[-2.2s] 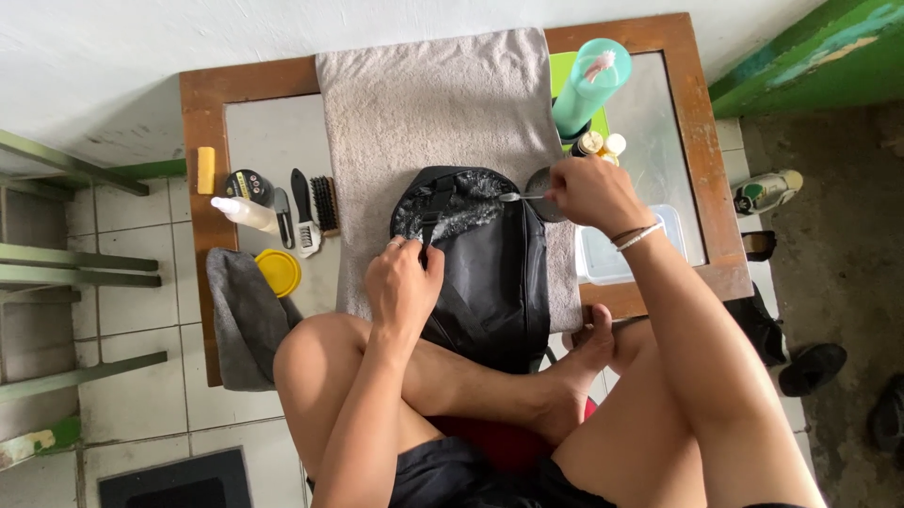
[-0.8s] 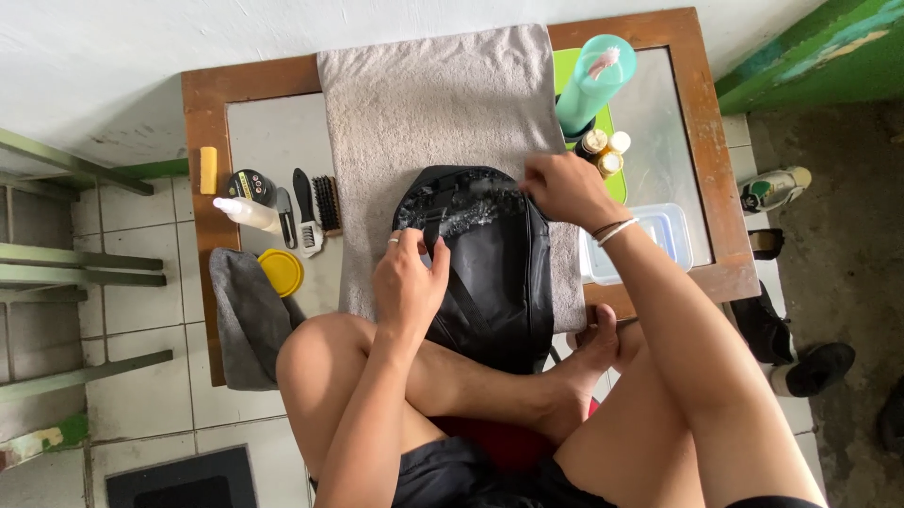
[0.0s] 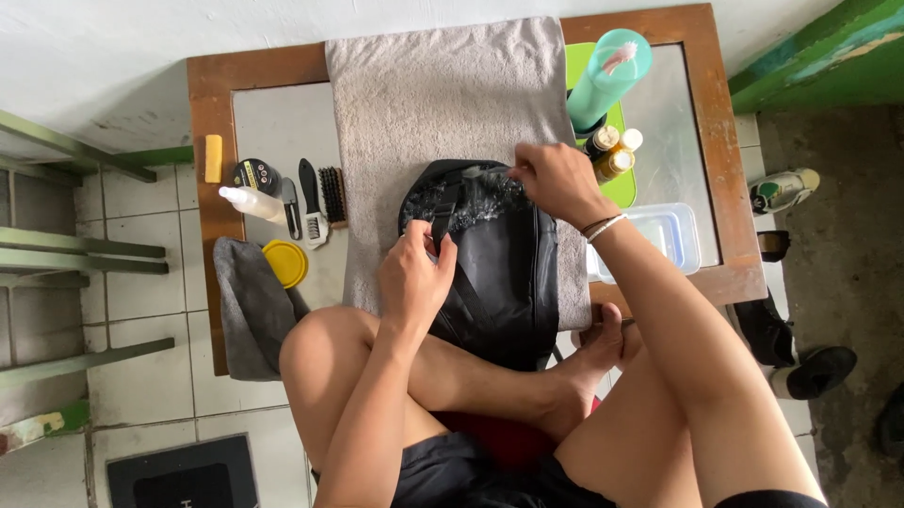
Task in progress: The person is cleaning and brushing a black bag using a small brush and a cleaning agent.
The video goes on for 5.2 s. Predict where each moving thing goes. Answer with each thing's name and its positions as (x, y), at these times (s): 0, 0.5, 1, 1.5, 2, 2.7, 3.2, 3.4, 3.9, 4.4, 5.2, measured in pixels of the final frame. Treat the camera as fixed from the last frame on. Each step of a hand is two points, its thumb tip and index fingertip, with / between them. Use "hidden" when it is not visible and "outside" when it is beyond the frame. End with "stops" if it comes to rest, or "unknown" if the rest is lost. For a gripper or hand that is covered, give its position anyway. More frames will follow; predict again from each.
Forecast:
clear-handled toothbrush: (504, 174) (482, 207) (471, 197) (471, 197) (449, 221) (462, 204) (464, 213) (475, 204) (496, 213) (525, 189) (547, 195)
left hand: (447, 240)/(432, 239) (448, 242)/(433, 238) (500, 275)/(482, 279) (511, 261)/(486, 276) (508, 264)/(484, 285) (498, 266)/(478, 289) (493, 270)/(476, 294) (482, 277)/(465, 289) (436, 248)/(427, 247) (443, 253)/(430, 237) (441, 248)/(430, 233)
right hand: (514, 174)/(525, 174) (501, 206)/(508, 205) (485, 194)/(497, 197) (491, 208)/(489, 208) (486, 216)/(478, 223) (483, 212)/(475, 212) (481, 214)/(487, 217) (493, 204)/(502, 211) (511, 216)/(521, 215) (534, 194)/(548, 197) (562, 198)/(574, 202)

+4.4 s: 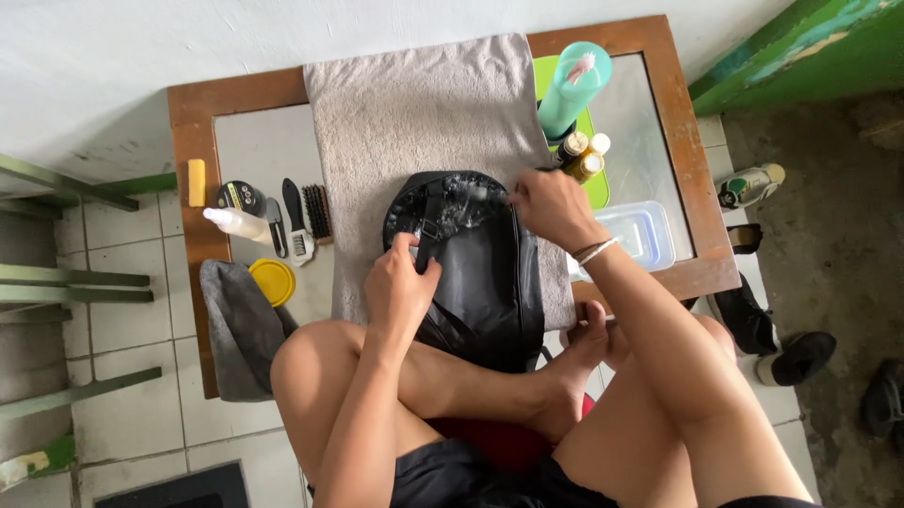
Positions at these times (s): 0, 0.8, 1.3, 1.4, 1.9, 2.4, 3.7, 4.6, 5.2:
clear-handled toothbrush: (504, 196) (526, 201) (530, 200) (525, 195) (527, 195) (519, 184) (467, 232) (459, 236) (477, 230)
left hand: (428, 262)/(415, 247) (426, 258)/(414, 244) (426, 258)/(415, 243) (428, 260)/(415, 243) (428, 259)/(416, 244) (428, 258)/(417, 245) (409, 268)/(397, 267) (412, 262)/(402, 264) (415, 263)/(405, 266)
right hand: (513, 201)/(527, 203) (541, 203)/(552, 206) (544, 200)/(552, 202) (535, 198)/(546, 201) (541, 196)/(552, 197) (530, 186)/(541, 187) (471, 253)/(464, 240) (468, 263)/(460, 244) (483, 256)/(477, 252)

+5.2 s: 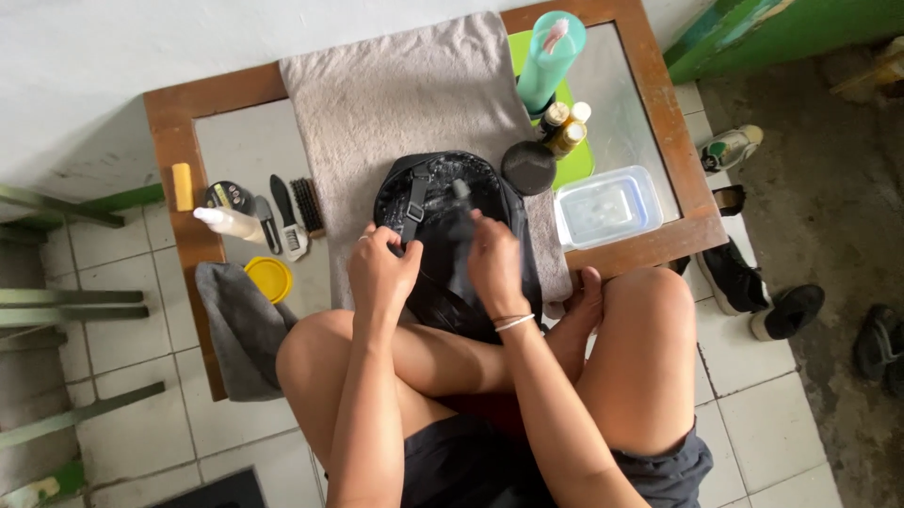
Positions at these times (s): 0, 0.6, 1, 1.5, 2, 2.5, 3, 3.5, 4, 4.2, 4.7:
clear-handled toothbrush: (469, 207) (414, 232) (414, 233) (453, 213) (480, 211) (418, 233) (410, 243) (416, 252) (412, 254) (429, 240) (431, 237)
left hand: (412, 246)/(403, 251) (416, 245)/(401, 252) (416, 245)/(402, 252) (412, 247)/(403, 250) (414, 249)/(405, 252) (437, 252)/(431, 253) (442, 265)/(431, 274) (453, 269)/(443, 280) (453, 265)/(443, 280) (453, 265)/(443, 278) (436, 257)/(426, 276)
right hand: (477, 232)/(471, 229) (422, 252)/(412, 242) (424, 254)/(414, 246) (469, 237)/(459, 218) (487, 235)/(477, 216) (421, 259)/(416, 252) (423, 276)/(424, 271) (435, 276)/(433, 281) (437, 276)/(431, 286) (441, 268)/(437, 272) (445, 261)/(434, 246)

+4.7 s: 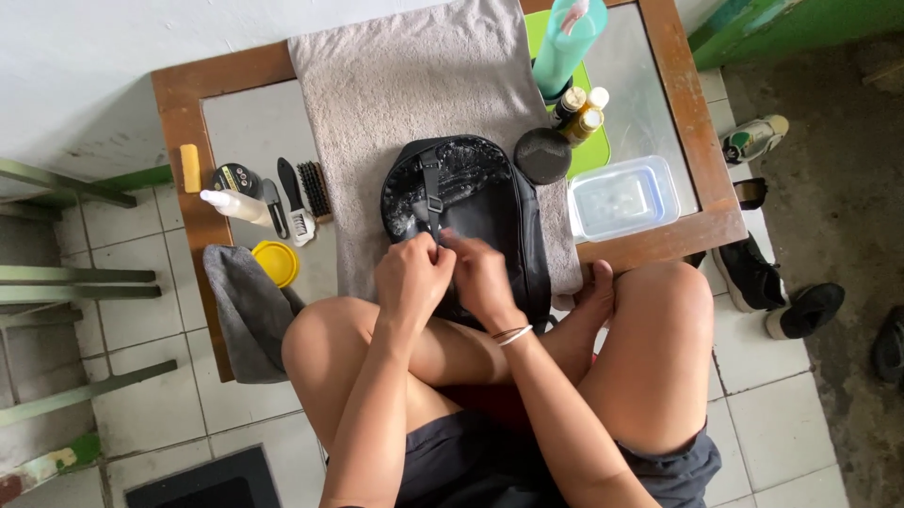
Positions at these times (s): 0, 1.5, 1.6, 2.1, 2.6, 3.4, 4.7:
clear-handled toothbrush: (436, 230) (512, 199) (507, 199) (556, 176) (645, 29) hidden hidden
dark grey cloth: (249, 313) (249, 313) (249, 313) (249, 313) (249, 313) (249, 313) (500, 304)
left hand: (442, 251)/(430, 270) (446, 252)/(435, 274) (450, 252)/(437, 273) (452, 249)/(446, 260) (469, 253)/(460, 251) (377, 237)/(371, 237) (457, 263)/(453, 267)
right hand: (450, 255)/(439, 240) (519, 224)/(514, 203) (514, 226)/(509, 206) (563, 203)/(561, 182) (665, 52)/(668, 37) (476, 180)/(470, 171) (526, 246)/(530, 185)

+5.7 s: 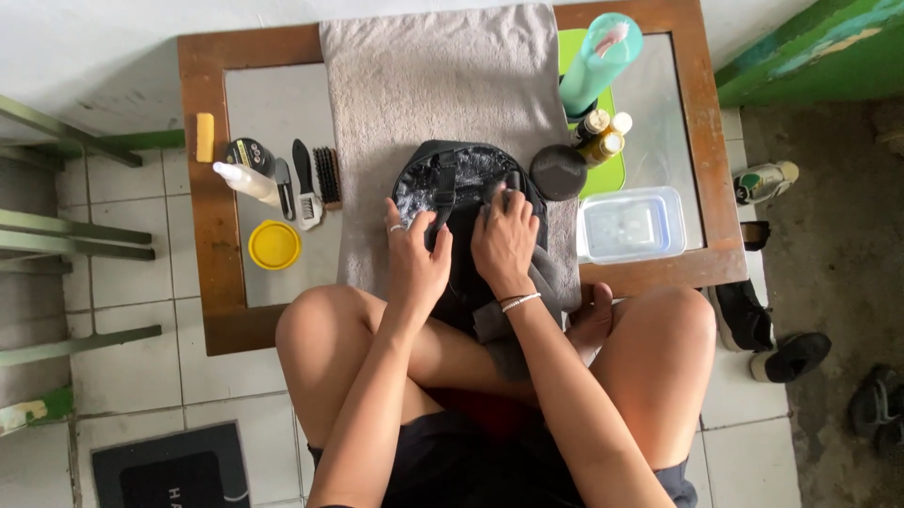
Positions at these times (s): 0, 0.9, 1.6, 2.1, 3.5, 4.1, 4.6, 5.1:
black leather bag: (463, 233) (474, 229) (472, 232) (470, 229) (476, 235) (476, 249) stops
dark grey cloth: (516, 296) (506, 278) (518, 263) (501, 257) (518, 254) (556, 238) (404, 343) (253, 301)
left hand: (446, 228)/(439, 219) (448, 241)/(445, 229) (454, 228)/(449, 219) (456, 225)/(452, 215) (461, 229)/(453, 222) (559, 346)/(555, 290) (413, 321)/(388, 295) (260, 311)/(234, 305)
right hand: (482, 210)/(497, 188) (436, 246)/(439, 245) (493, 191)/(513, 163) (443, 198)/(451, 172) (497, 201)/(492, 166) (565, 179)/(542, 163) (440, 370)/(435, 339) (712, 71)/(701, 52)

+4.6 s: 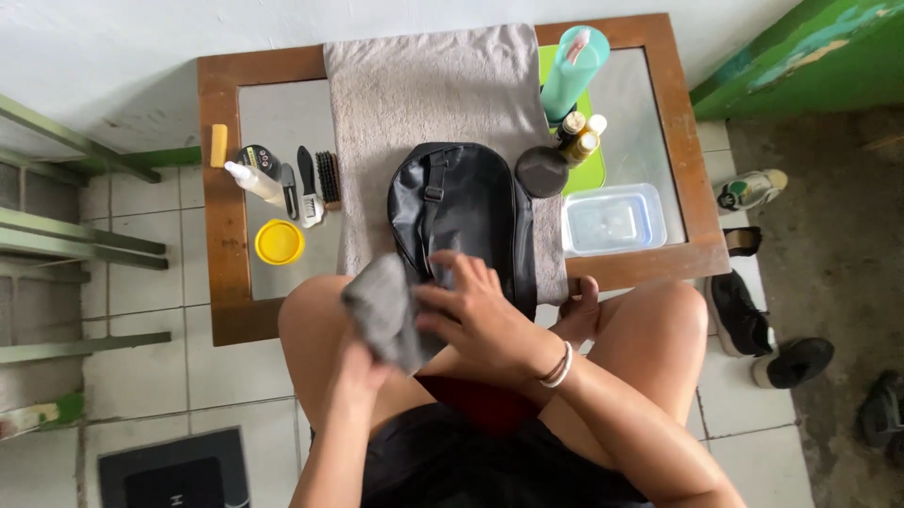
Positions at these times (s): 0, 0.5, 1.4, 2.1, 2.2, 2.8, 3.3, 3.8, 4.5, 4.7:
clear-handled toothbrush: hidden hidden (584, 37) (604, 65) (600, 66) (599, 55) (613, 51) (558, 143) (457, 213) (448, 215)
dark grey cloth: (391, 313) (258, 293) (272, 285) (264, 281) stops
left hand: (399, 293)/(377, 272) (264, 299)/(240, 294) (270, 286)/(250, 266) (432, 239)/(388, 217) (436, 240)/(386, 219) (413, 226)/(402, 227) (426, 238)/(411, 237) (413, 236)/(402, 234) (405, 238)/(392, 239) (417, 250)/(398, 246)
right hand: (420, 326)/(416, 301) (643, 52)/(631, 37) (592, 18)/(584, 10) (634, 73)/(620, 55) (628, 85)/(619, 69) (627, 68)/(628, 71) (639, 67)/(631, 74) (576, 153)/(563, 153) (476, 215)/(475, 218) (464, 214)/(469, 218)

